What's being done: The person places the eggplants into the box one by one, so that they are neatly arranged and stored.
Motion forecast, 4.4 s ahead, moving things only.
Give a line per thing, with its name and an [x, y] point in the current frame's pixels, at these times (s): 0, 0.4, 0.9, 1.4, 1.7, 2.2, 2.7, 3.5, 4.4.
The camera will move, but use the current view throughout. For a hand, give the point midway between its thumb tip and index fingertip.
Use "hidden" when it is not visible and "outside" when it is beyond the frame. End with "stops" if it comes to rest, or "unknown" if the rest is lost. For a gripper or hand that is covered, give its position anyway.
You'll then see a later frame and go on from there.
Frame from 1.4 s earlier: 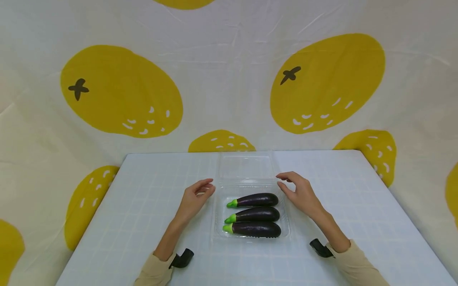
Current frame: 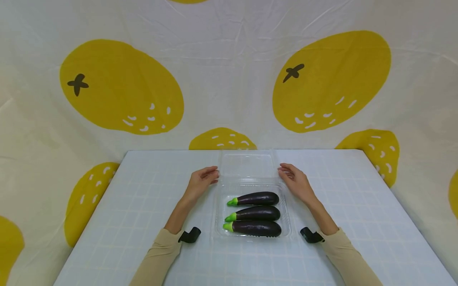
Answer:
clear plastic hinged box lid: [248, 164] [248, 161] [249, 155] [250, 154] [251, 157] [253, 161] [253, 170] [253, 190] [253, 204]
left hand: [216, 172] [216, 172] [216, 171] [215, 170] [215, 170] [214, 175] [211, 177] [212, 189] [212, 202]
right hand: [280, 170] [281, 168] [282, 167] [285, 169] [286, 172] [288, 177] [293, 182] [297, 194] [295, 204]

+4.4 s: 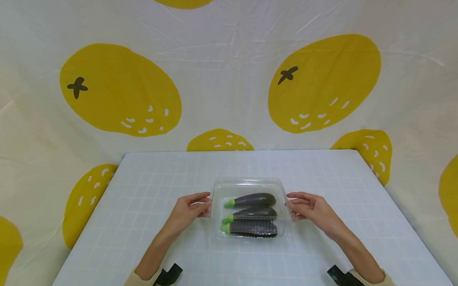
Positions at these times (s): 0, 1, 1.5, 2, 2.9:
left hand: [209, 201] [210, 206] [209, 216] [209, 232] [212, 242]
right hand: [290, 202] [287, 210] [290, 221] [291, 234] [290, 245]

